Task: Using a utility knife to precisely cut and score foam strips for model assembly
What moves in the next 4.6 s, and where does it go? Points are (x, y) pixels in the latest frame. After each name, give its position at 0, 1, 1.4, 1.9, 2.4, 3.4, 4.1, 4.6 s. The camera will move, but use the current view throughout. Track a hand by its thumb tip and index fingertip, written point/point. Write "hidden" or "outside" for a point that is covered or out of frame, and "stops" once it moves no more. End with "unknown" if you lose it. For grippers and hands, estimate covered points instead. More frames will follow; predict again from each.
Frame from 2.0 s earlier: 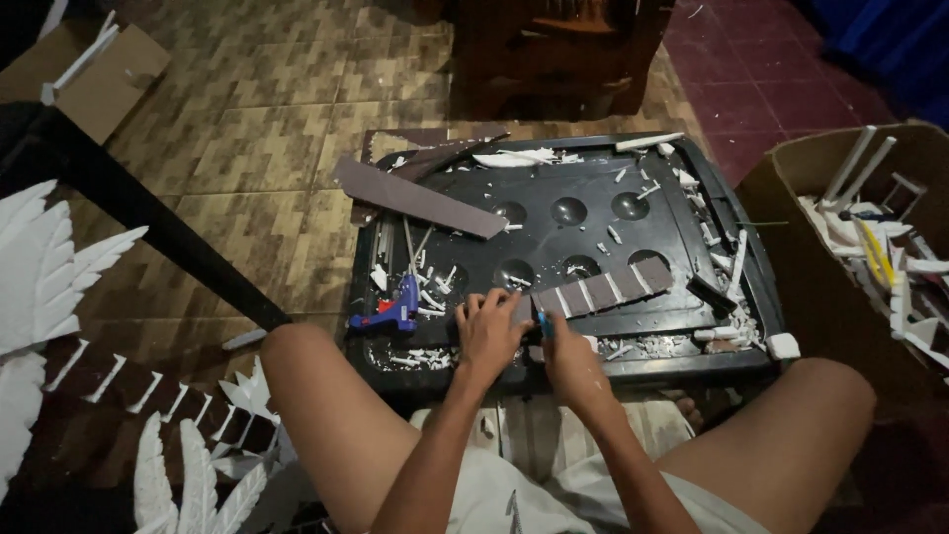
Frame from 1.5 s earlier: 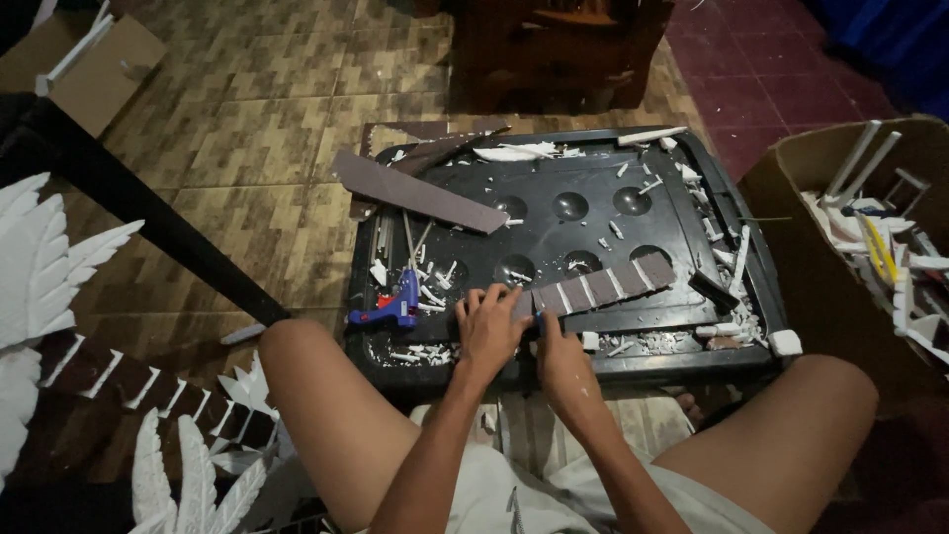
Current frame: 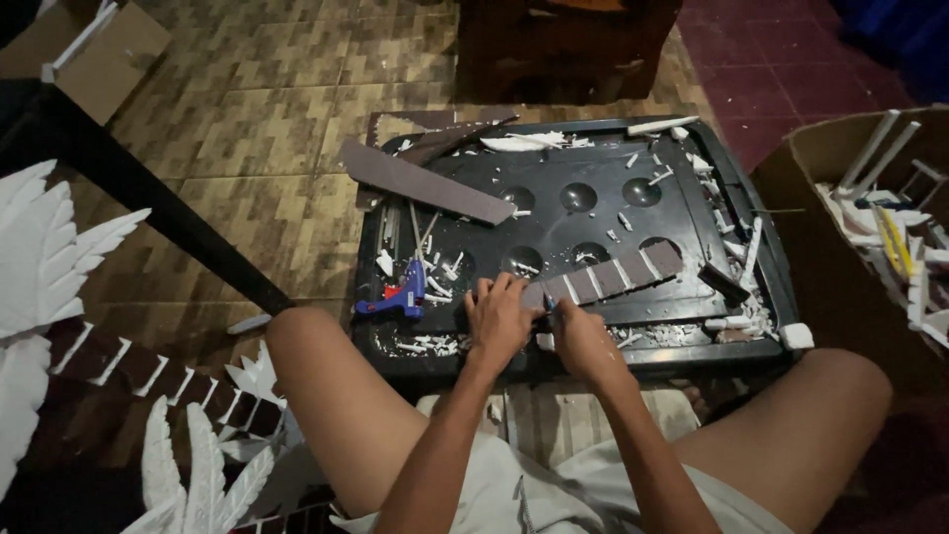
blue utility knife: (550, 304) (556, 320) (559, 321) (573, 308) (563, 307) (574, 337) stops
right hand: (561, 324)/(555, 318) (567, 342)/(561, 329) (568, 346)/(562, 334) (584, 335)/(575, 308) (572, 331)/(563, 301) (586, 351)/(574, 330) (593, 354)/(580, 325) (586, 355)/(573, 329)

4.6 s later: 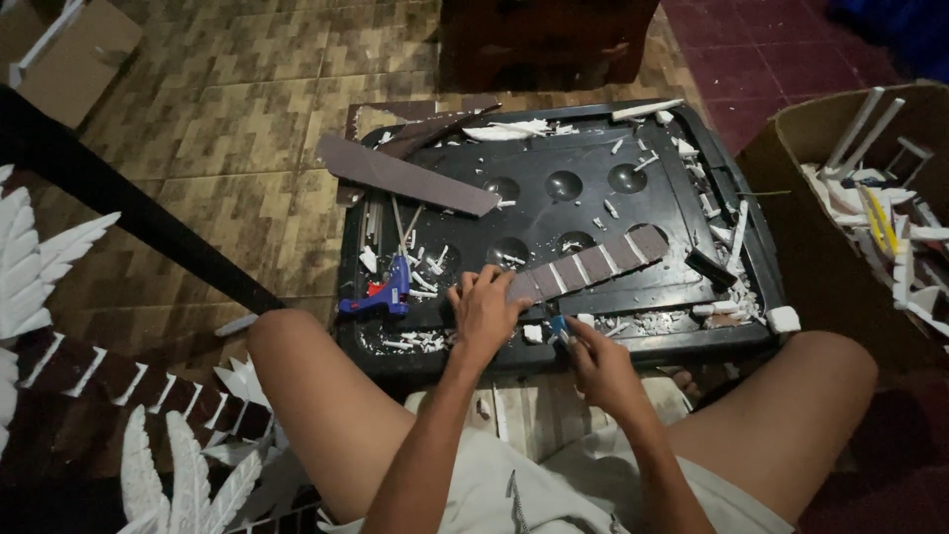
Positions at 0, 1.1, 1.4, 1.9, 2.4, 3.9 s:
blue utility knife: (562, 328) (565, 318) (558, 304) (552, 304) (556, 315) (576, 319)
right hand: (575, 348)/(561, 322) (581, 336)/(570, 311) (568, 332)/(562, 301) (567, 336)/(553, 295) (572, 340)/(556, 308) (593, 316)/(576, 297)

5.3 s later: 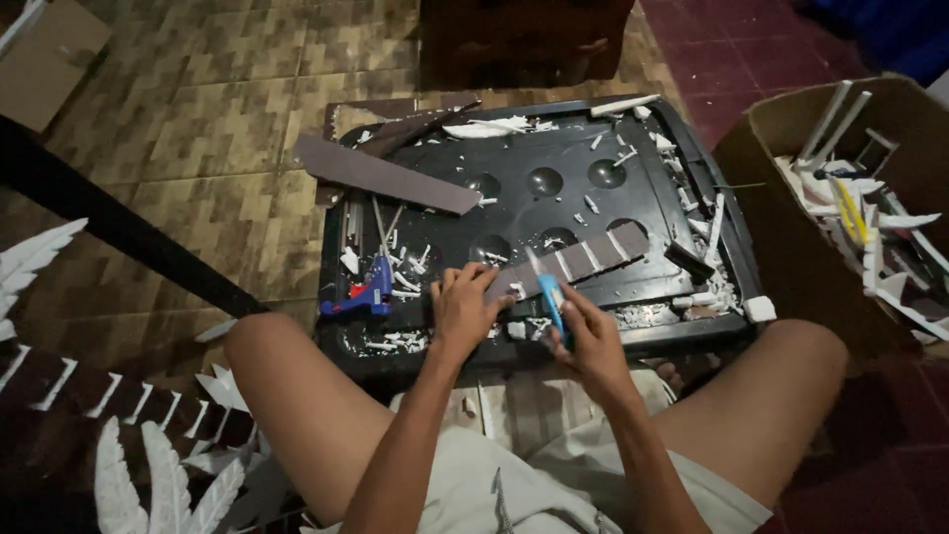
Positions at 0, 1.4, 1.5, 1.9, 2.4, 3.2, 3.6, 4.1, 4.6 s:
blue utility knife: (553, 303) (535, 312) (534, 311) (535, 312) (542, 326) (535, 299) stops
right hand: (566, 306)/(560, 281) (550, 343)/(537, 304) (549, 346)/(538, 308) (551, 333)/(542, 306) (555, 323)/(545, 304) (550, 332)/(539, 290) (549, 334)/(539, 293) (544, 332)/(534, 296) (547, 325)/(544, 296)

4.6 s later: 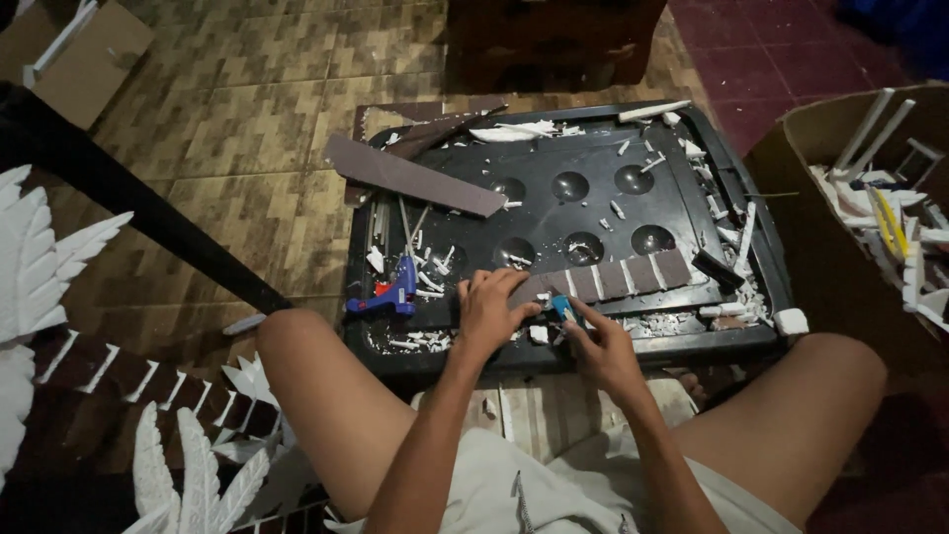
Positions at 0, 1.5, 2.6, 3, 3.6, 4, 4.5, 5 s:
blue utility knife: (564, 309) (569, 306) (568, 323) (566, 323) (570, 331) (566, 315) stops
right hand: (569, 330)/(567, 300) (584, 340)/(575, 299) (574, 354)/(568, 316) (573, 339)/(573, 313) (584, 335)/(576, 319) (573, 342)/(569, 306) (570, 341)/(565, 309) (566, 352)/(560, 313)

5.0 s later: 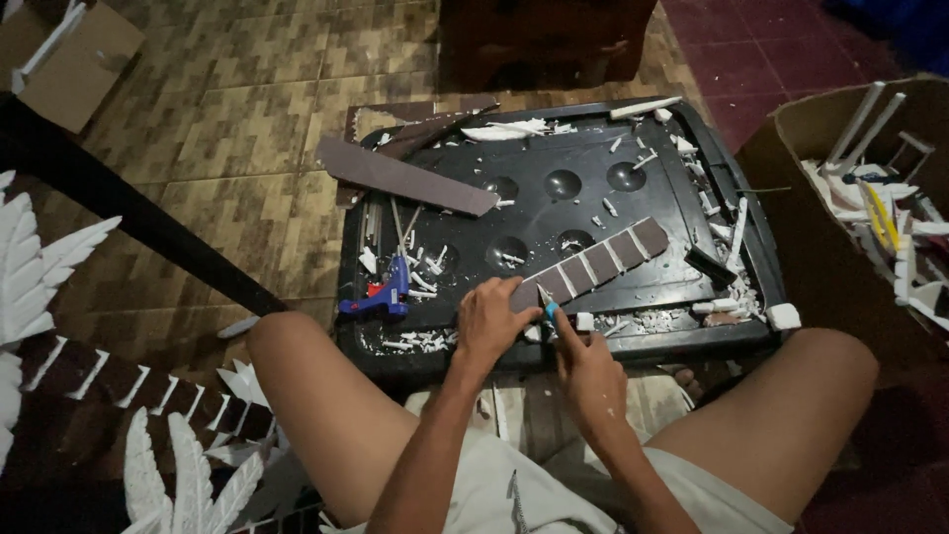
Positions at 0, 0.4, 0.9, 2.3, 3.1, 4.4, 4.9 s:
blue utility knife: (553, 311) (562, 321) (565, 311) (568, 325) (568, 328) (562, 320) (564, 320)
right hand: (560, 350)/(553, 312) (562, 348)/(553, 313) (571, 352)/(566, 310) (582, 355)/(574, 325) (583, 369)/(577, 331) (581, 367)/(569, 320) (581, 364)/(572, 321)

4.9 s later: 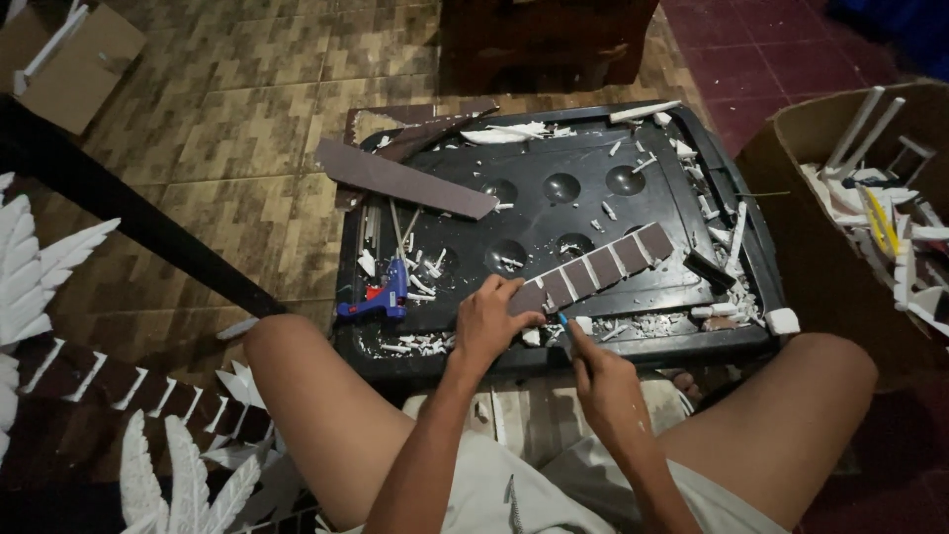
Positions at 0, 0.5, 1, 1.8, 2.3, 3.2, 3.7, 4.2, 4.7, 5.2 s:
blue utility knife: (564, 322) (562, 325) (567, 337) stops
right hand: (581, 366)/(572, 323) (580, 364)/(570, 325) (560, 364)/(574, 355) (572, 355)/(572, 347) (571, 363)/(585, 348) (582, 357)/(580, 353) (573, 365)/(582, 352) (577, 367)/(586, 338) stops

